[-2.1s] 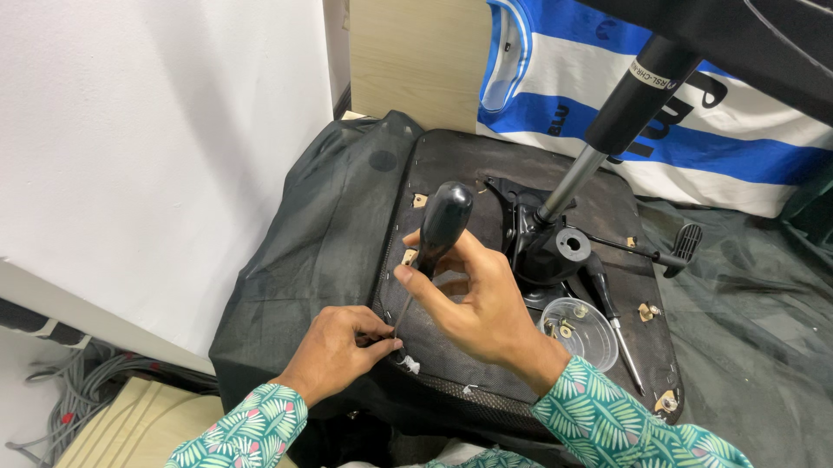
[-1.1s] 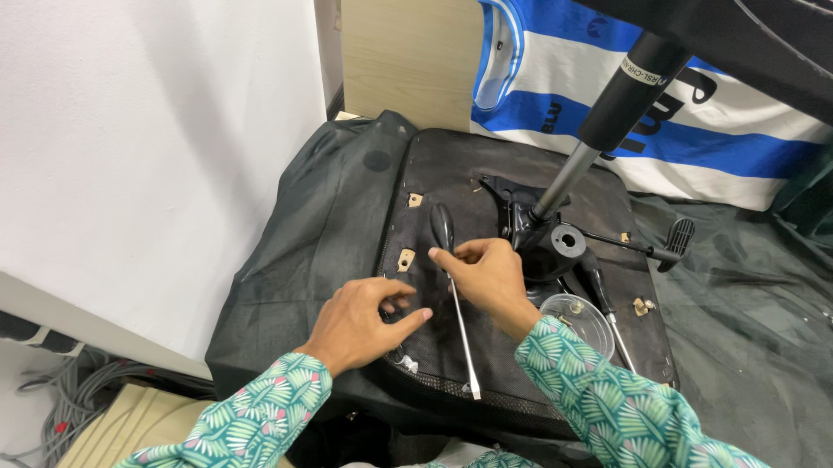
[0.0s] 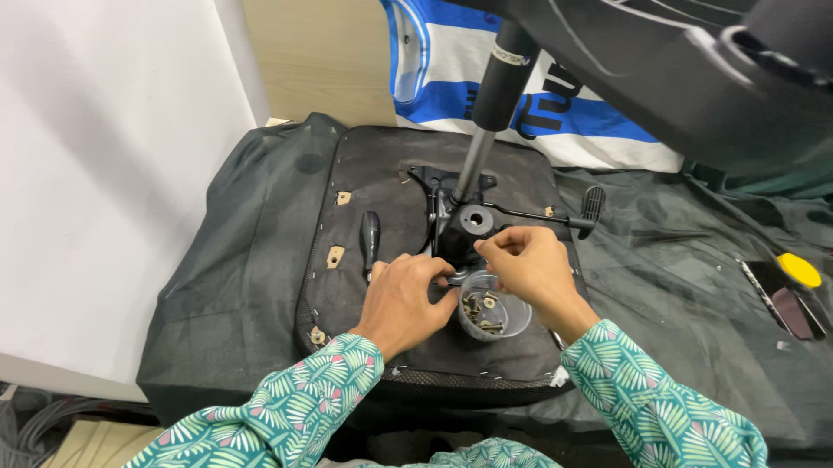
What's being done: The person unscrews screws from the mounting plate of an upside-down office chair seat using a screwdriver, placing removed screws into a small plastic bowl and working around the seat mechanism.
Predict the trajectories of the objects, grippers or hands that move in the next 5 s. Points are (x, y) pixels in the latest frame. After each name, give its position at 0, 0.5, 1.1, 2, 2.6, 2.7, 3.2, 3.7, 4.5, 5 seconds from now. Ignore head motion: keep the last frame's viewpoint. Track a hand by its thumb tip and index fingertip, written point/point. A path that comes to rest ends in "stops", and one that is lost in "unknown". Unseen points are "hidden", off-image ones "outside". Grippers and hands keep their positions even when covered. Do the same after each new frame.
black-handled screwdriver with gray shaft: hidden (549, 277) (569, 263) (406, 240) (383, 251) (384, 255) (371, 273) (364, 265) (375, 265) (364, 267)
left hand: (455, 294)/(448, 278) (496, 304)/(486, 290) (473, 304)/(468, 288) (381, 310)/(374, 300) (374, 343)/(374, 328) (374, 342)/(372, 325) (377, 343)/(372, 331) (377, 342)/(374, 333) (376, 343)/(374, 334) (376, 346)/(380, 328)
right hand: (480, 246)/(485, 256) (521, 281)/(541, 268) (547, 252)/(536, 264) (409, 229)/(406, 229) (376, 272)/(379, 253) (374, 280)/(375, 259) (364, 307)/(358, 288) (362, 308)/(356, 288) (366, 304)/(364, 282) (360, 307)/(364, 286)

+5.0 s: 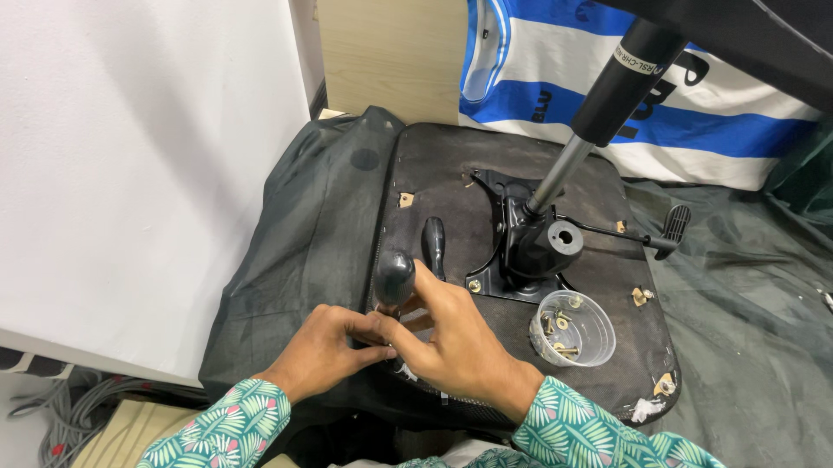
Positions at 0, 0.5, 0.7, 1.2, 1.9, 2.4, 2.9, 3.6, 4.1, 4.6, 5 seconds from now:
black-handled screwdriver with gray shaft: (393, 290) (404, 292) (398, 285) (394, 289) (395, 288) (391, 288) (404, 279) (394, 307) (393, 308) (430, 261) (425, 277)
right hand: (378, 318)/(384, 296) (387, 319)/(388, 297) (383, 316)/(384, 293) (379, 322)/(375, 298) (380, 322)/(376, 298) (379, 327)/(373, 300) (375, 303)/(392, 292) (399, 343)/(395, 332) (399, 348)/(393, 335) (418, 260)/(413, 263) (399, 291)/(400, 269)

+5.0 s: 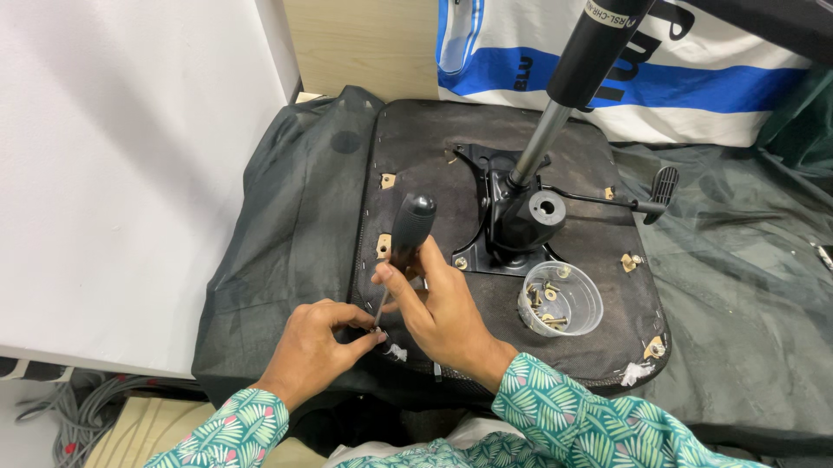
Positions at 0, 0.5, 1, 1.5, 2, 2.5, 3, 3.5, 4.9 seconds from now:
black-handled flathead screwdriver with shiny shaft: (418, 250) (418, 250) (418, 250) (418, 250) (418, 250) (415, 252) (415, 246) (469, 208) (403, 234)
black-handled screwdriver with gray shaft: (402, 254) (395, 271) (369, 267) (422, 250) (447, 278) (450, 286) (447, 302) stops
left hand: (378, 339)/(373, 323) (379, 337)/(370, 320) (378, 336)/(371, 315) (386, 333)/(372, 326) (435, 297)/(415, 294) (421, 268)/(407, 286) (423, 262)/(409, 280) (402, 280)/(379, 296) (383, 331)/(374, 326)
right hand: (380, 270)/(381, 248) (354, 297)/(378, 274) (354, 302)/(364, 284) (406, 252)/(420, 254) (437, 280)/(452, 266) (439, 291)/(462, 251) (424, 261)/(441, 247) (445, 199)/(437, 213) (379, 261)/(377, 254)

